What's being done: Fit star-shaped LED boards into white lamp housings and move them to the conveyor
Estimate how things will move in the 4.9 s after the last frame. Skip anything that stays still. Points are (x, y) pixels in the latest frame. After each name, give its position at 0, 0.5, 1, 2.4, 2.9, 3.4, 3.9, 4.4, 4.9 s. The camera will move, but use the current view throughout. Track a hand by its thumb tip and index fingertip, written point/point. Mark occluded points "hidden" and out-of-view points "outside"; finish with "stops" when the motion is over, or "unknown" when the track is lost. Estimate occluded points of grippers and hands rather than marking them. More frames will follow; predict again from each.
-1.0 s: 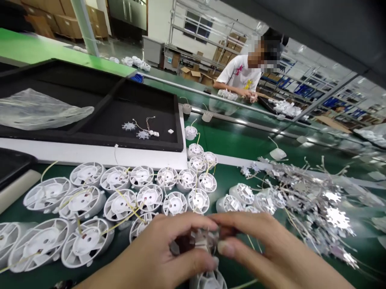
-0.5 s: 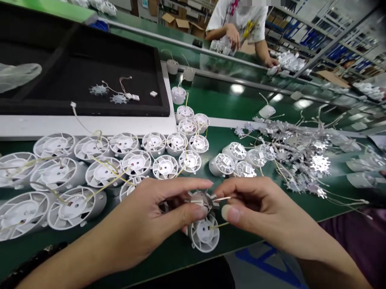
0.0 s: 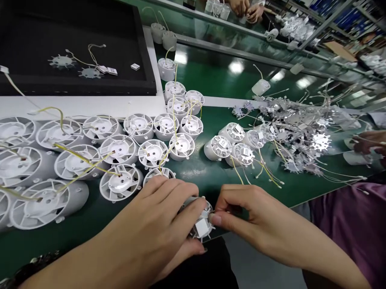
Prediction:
star-shaped LED board: (202, 222) (203, 217) (205, 216) hidden hidden hidden (227, 170) stops
white lamp housing: (198, 218) (200, 216) (203, 215) hidden hidden (222, 171) stops
white lamp housing: (182, 146) (182, 146) (182, 146) (194, 163) (199, 161) (191, 153) (190, 153) (188, 155) (185, 144)
white lamp housing: hidden hidden hidden (193, 193) (184, 207) (182, 208) stops
left hand: (205, 239)/(205, 209) (211, 222)/(206, 202) (214, 227)/(213, 211) (199, 207)/(189, 201) (199, 221)/(184, 211) unknown
right hand: (206, 216)/(225, 230) (209, 207)/(222, 219) (222, 208)/(213, 220) (195, 165)/(200, 179) (194, 168)/(196, 168) (189, 149)/(191, 148) (188, 138)/(190, 146) (188, 139)/(186, 149) (196, 132)/(204, 141)

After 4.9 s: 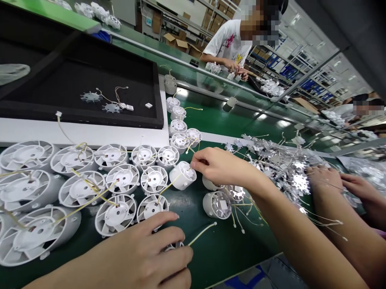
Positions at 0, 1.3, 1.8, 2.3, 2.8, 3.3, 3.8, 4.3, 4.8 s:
white lamp housing: (174, 250) (174, 251) (178, 267) (178, 264) (177, 275) outside outside (172, 278) (177, 271)
star-shaped LED board: hidden (250, 142) (202, 205) (195, 239) (201, 238) (195, 256) (190, 256) (180, 284) (178, 273)
star-shaped LED board: hidden (243, 130) (188, 217) stops
left hand: (192, 288)/(189, 271) (189, 276)/(180, 283) outside outside outside (200, 281)/(206, 219) (190, 259)/(197, 241) (167, 288)/(184, 264) (162, 285)/(170, 273)
right hand: (195, 165)/(201, 174) (272, 134)/(267, 135) (216, 189)/(201, 169) (225, 190)/(223, 187) (230, 235)/(217, 254) (218, 250)/(201, 259) (198, 251)/(200, 277) (187, 272)/outside (190, 256)/(194, 270)

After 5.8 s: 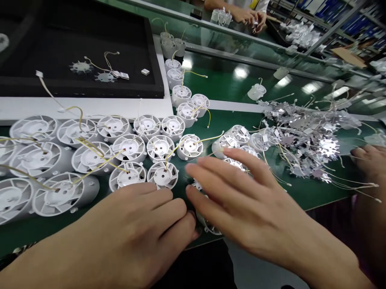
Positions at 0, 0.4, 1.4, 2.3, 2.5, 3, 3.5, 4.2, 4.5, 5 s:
white lamp housing: (209, 221) (212, 215) (227, 168) (230, 161) stops
star-shaped LED board: (216, 184) (232, 159) stops
star-shaped LED board: (203, 182) (205, 183) (318, 44) (259, 79) (263, 75) (264, 65) (229, 106) (176, 168) (185, 182) (195, 206)
white lamp housing: hidden hidden hidden (195, 151) (196, 175) (198, 186) (201, 206) (190, 208) (190, 208) (196, 211)
left hand: (185, 228)/(176, 239) (185, 225)/(180, 232) (255, 211)/(265, 198) (203, 164)/(205, 155) (202, 191)/(199, 195) unknown
right hand: (212, 200)/(193, 194) (217, 183)/(204, 184) (306, 49)/(331, 39) (255, 80)/(244, 83) (263, 78)/(252, 76) (272, 56)/(243, 94) (241, 103)/(221, 100) (185, 172)/(178, 176) (184, 197)/(205, 204) (202, 202)/(226, 213)

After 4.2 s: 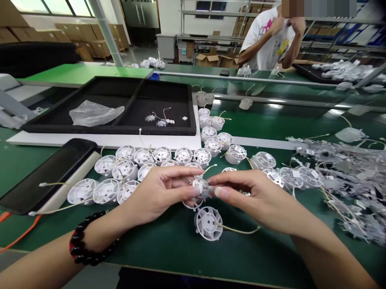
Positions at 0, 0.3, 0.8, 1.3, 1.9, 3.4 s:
star-shaped LED board: (201, 188) (207, 200) (215, 225) (215, 229) (217, 236) (216, 238)
white lamp housing: (209, 222) (209, 222) (215, 226) (214, 230) (215, 235) (216, 237)
left hand: (202, 189)/(206, 173) (203, 203)/(218, 187) (211, 226)/(217, 210) (213, 231)/(214, 220) (224, 251)/(223, 224) (220, 241)/(225, 230)
right hand: (208, 191)/(202, 195) (206, 211)/(222, 223) (221, 225)/(244, 244) (225, 231)/(253, 249) (229, 239)/(257, 253) (238, 237)/(252, 255)

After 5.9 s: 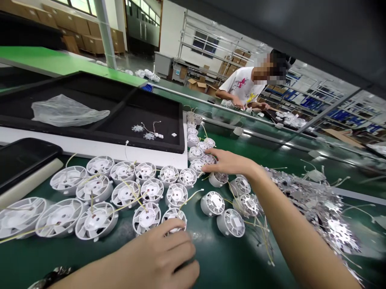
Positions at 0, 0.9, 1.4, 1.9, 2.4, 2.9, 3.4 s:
left hand: (188, 266)/(188, 280) (182, 231)/(180, 237) unknown
right hand: (201, 167)/(202, 154) (196, 182)/(190, 162) (177, 270)/(163, 241) (246, 221)/(239, 169) (244, 212)/(232, 168) (244, 214)/(239, 185) (256, 216)/(251, 188)

